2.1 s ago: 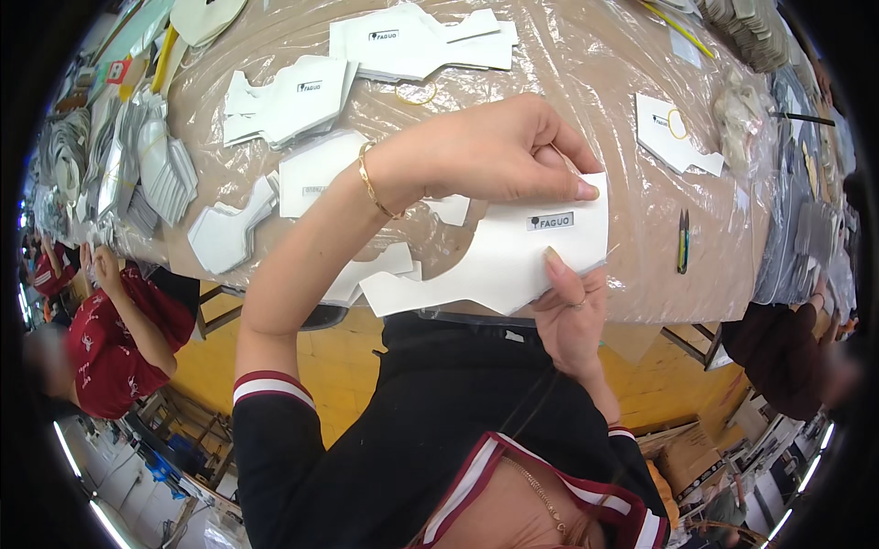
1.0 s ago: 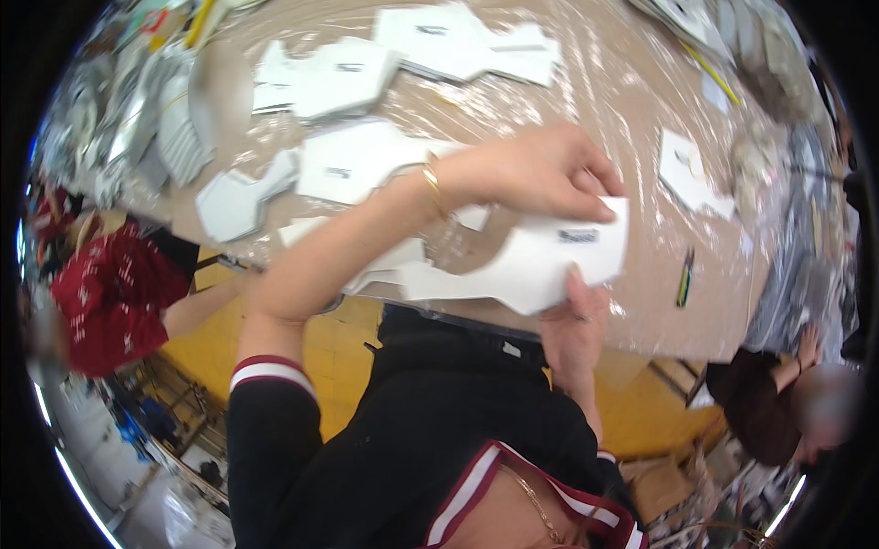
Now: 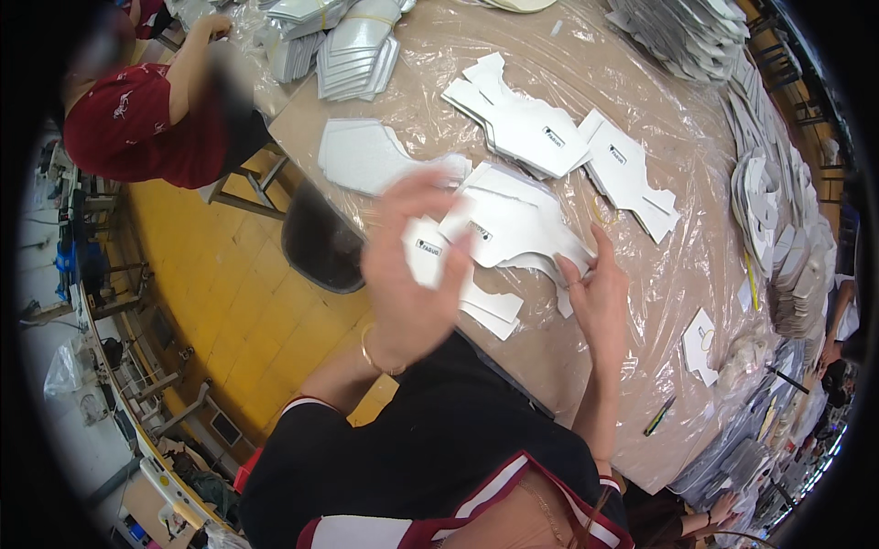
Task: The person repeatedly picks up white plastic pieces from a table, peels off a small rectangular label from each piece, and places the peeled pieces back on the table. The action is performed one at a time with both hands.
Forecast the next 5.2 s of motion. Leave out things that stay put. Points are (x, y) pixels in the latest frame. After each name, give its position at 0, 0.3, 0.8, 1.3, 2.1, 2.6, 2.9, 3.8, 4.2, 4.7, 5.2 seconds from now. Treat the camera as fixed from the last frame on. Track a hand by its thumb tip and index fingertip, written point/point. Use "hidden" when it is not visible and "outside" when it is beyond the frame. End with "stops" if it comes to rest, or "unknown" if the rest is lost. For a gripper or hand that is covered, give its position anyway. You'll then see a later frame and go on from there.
white FAGUO shoe panel with gray backing: (699, 346) (699, 346) (699, 346) (699, 346) (695, 348) (650, 355) (646, 359) (621, 345) (619, 354) (616, 354) (616, 346)
stack of white FAGUO panels: (621, 170) (621, 170) (621, 169) (621, 176) (633, 188) stops
left hand: (473, 230)/(463, 192) outside outside (525, 289)/(541, 241) (607, 358)/(631, 338) (641, 329)/(650, 314) (631, 324)/(640, 312) (623, 356)/(630, 330) (617, 366)/(625, 333) (614, 363)/(622, 331) (611, 350)/(617, 323)
right hand: (567, 253)/(594, 228) (602, 306)/(622, 287) (604, 194)/(648, 168) (609, 196)/(643, 176) (707, 352)/(711, 356) (708, 355)/(705, 345) (695, 357)/(708, 347) (638, 374)/(633, 362) (628, 382)/(632, 381) (623, 372)/(622, 380) (625, 364)/(630, 369)

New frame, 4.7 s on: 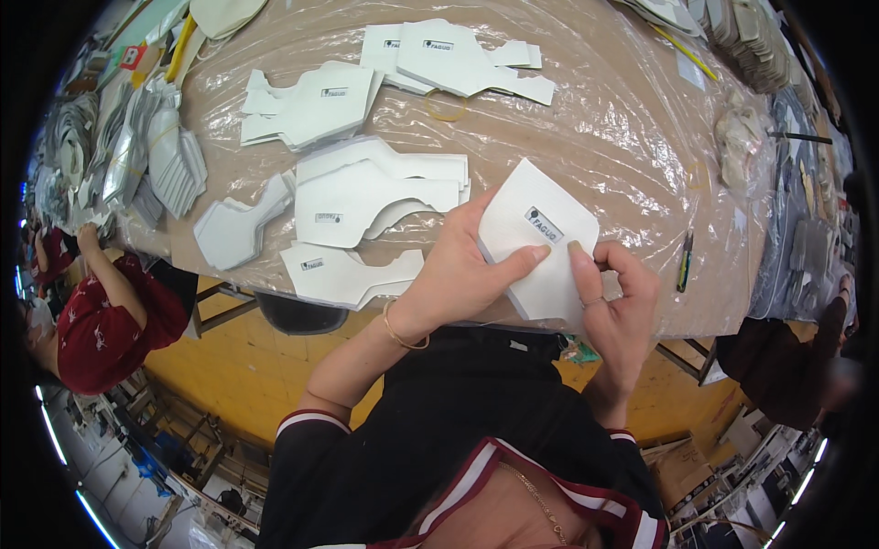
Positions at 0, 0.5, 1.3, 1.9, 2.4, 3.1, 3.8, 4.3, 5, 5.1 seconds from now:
white FAGUO shoe panel with gray backing: (545, 240) (543, 230) (551, 224) (469, 225) (358, 191) (316, 260) (547, 231) (525, 198) (556, 179) (559, 175)
small rectangular backing paper: hidden hidden hidden hidden hidden hidden (541, 239) (518, 214) (544, 201) (547, 198)
left hand: (545, 254)/(538, 208) (541, 238)/(534, 202) (527, 199)/(536, 173) (430, 199)/(443, 189) (270, 230)/(264, 201) outside (502, 261)/(515, 230) (483, 240)/(498, 233) (514, 242)/(521, 232) (517, 238)/(524, 229)
right hand: (573, 254)/(582, 262) (571, 243)/(583, 244) (584, 228)/(583, 235) (539, 234)/(543, 237) (449, 177)/(456, 151) (387, 293)/(378, 263) (610, 232)/(625, 218) (515, 257)/(519, 237) (533, 257)/(538, 229) (533, 255)/(542, 225)

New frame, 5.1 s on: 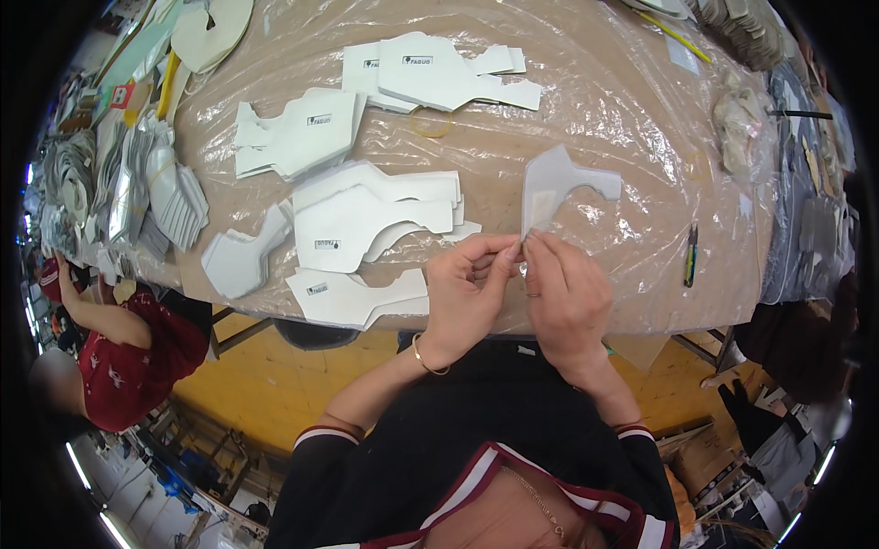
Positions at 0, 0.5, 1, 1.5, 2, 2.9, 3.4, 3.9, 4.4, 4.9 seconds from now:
white FAGUO shoe panel with gray backing: (551, 184) (554, 177) (555, 176) (538, 188) (548, 182) (564, 180) (568, 184) (594, 201) (610, 205) (611, 204)
small rectangular backing paper: (541, 207) (543, 198) (543, 191) (530, 203) (533, 201) (556, 186) (553, 190) (584, 214) (600, 223) (603, 223)
left hand: (514, 250)/(521, 240) (513, 240)/(521, 229) (506, 228)/(511, 222) (497, 229)/(503, 229) (506, 231)/(510, 228) (506, 263)/(503, 261) (515, 205)/(542, 194) (569, 229)/(569, 225) (583, 252)/(593, 239) (580, 251)/(587, 241)
right hand: (531, 267)/(536, 237) (526, 255)/(530, 228) (541, 222)/(544, 210) (541, 202)/(551, 184) (533, 212)/(543, 205) (598, 165)/(602, 171) (588, 188)/(592, 177) (622, 221)/(625, 207) (604, 255)/(610, 237) (610, 252)/(615, 242)

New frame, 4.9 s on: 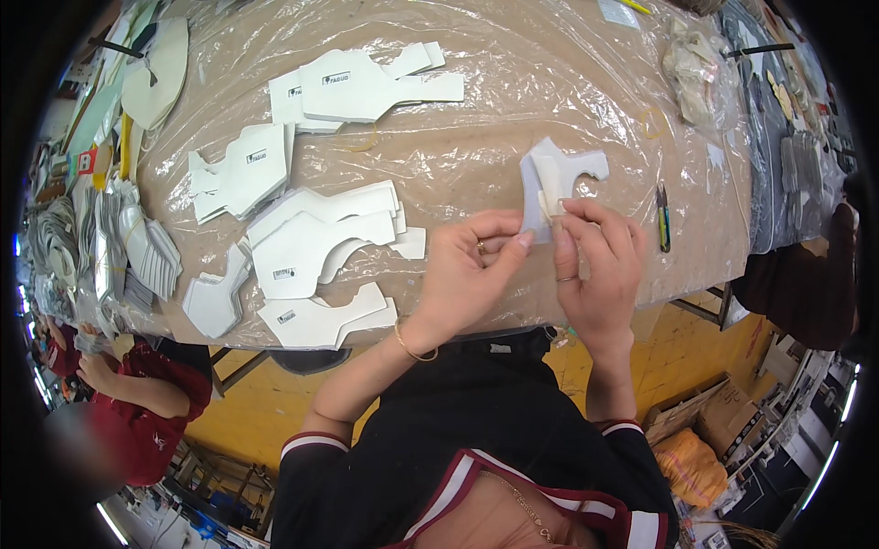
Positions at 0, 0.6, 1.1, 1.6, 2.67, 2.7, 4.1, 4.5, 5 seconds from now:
white FAGUO shoe panel with gray backing: (554, 181) (531, 193) (537, 191) (533, 188) (531, 206) (531, 206) (534, 191) (537, 198) (537, 198)
small rectangular backing paper: (548, 203) hidden hidden hidden (523, 267) (546, 265) (612, 223) stops
left hand: (528, 237)/(536, 225) (493, 225)/(501, 224) (495, 215)/(504, 207) (465, 197)/(453, 161) (510, 198)/(504, 154) (509, 198)/(504, 156) (478, 246)/(498, 209) stops
right hand: (560, 232)/(564, 221) (582, 204)/(582, 195) (589, 192)/(589, 185) (545, 217)/(547, 205) (534, 281)/(541, 275) (545, 287)/(553, 281) (517, 219)/(525, 215) (565, 218)/(576, 212) (605, 231)/(621, 218)

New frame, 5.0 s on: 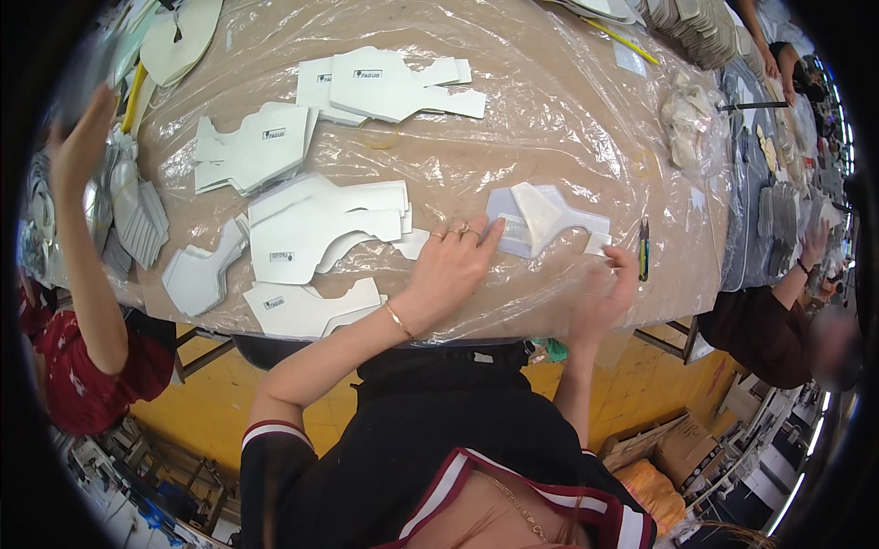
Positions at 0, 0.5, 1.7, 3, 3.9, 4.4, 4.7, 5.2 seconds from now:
white FAGUO shoe panel with gray backing: (533, 218) (543, 220) (527, 231) (543, 217) (514, 230) (510, 228) (512, 229) (500, 229)
left hand: (473, 255)/(497, 220) (488, 252)/(513, 219) (540, 212)/(538, 200) (538, 240)/(500, 205) (501, 210)/(480, 209) (505, 211)/(477, 213) (498, 212)/(473, 218) (491, 215)/(469, 220)
right hand: (593, 255)/(608, 244) (532, 251)/(539, 248) (628, 256)/(639, 242) (579, 209)/(576, 217) (537, 210)/(544, 214) (535, 207)/(547, 215) (537, 204)/(552, 197) (513, 204)/(531, 177)

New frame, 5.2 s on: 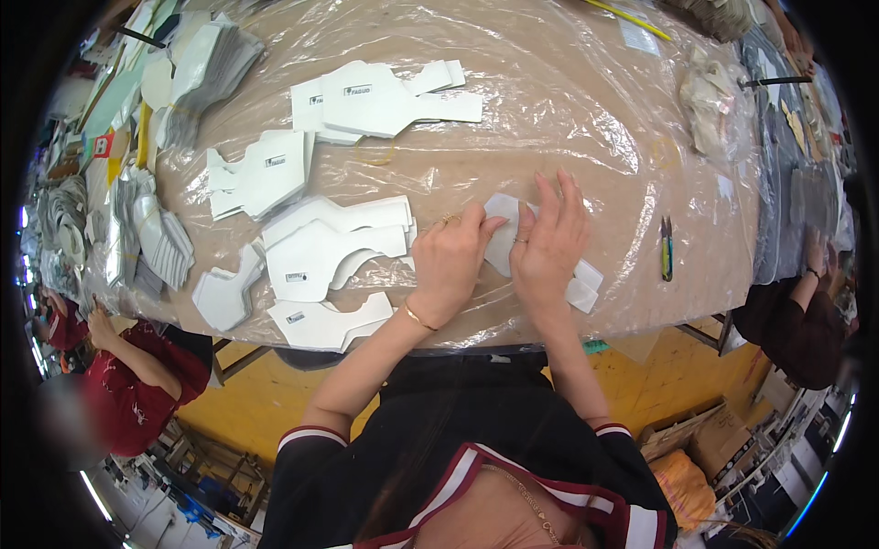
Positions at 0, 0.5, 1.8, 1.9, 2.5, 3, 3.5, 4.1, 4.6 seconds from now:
white FAGUO shoe panel with gray backing: (511, 235) (502, 232) (494, 217) (496, 210) (511, 215) (507, 235) (435, 321) (402, 318) (402, 316)
small rectangular backing paper: (581, 295) (581, 295) (581, 295) (581, 295) (599, 272) (674, 145) stops
left hand: (501, 220)/(478, 227) (492, 214)/(469, 222) (497, 292)/(469, 221) (498, 292)/(471, 220) (482, 207)/(485, 163) (474, 241)/(485, 225) (412, 344)/(416, 340) (364, 337)/(349, 288) (372, 333)/(350, 297)
right hand: (523, 207)/(540, 178) (514, 208)/(520, 175) (474, 219)/(488, 177) (483, 203)/(503, 164) (606, 271)/(614, 262) (641, 198)/(655, 171) (463, 315)/(465, 275) (430, 315)/(432, 287) (426, 311)/(434, 290)

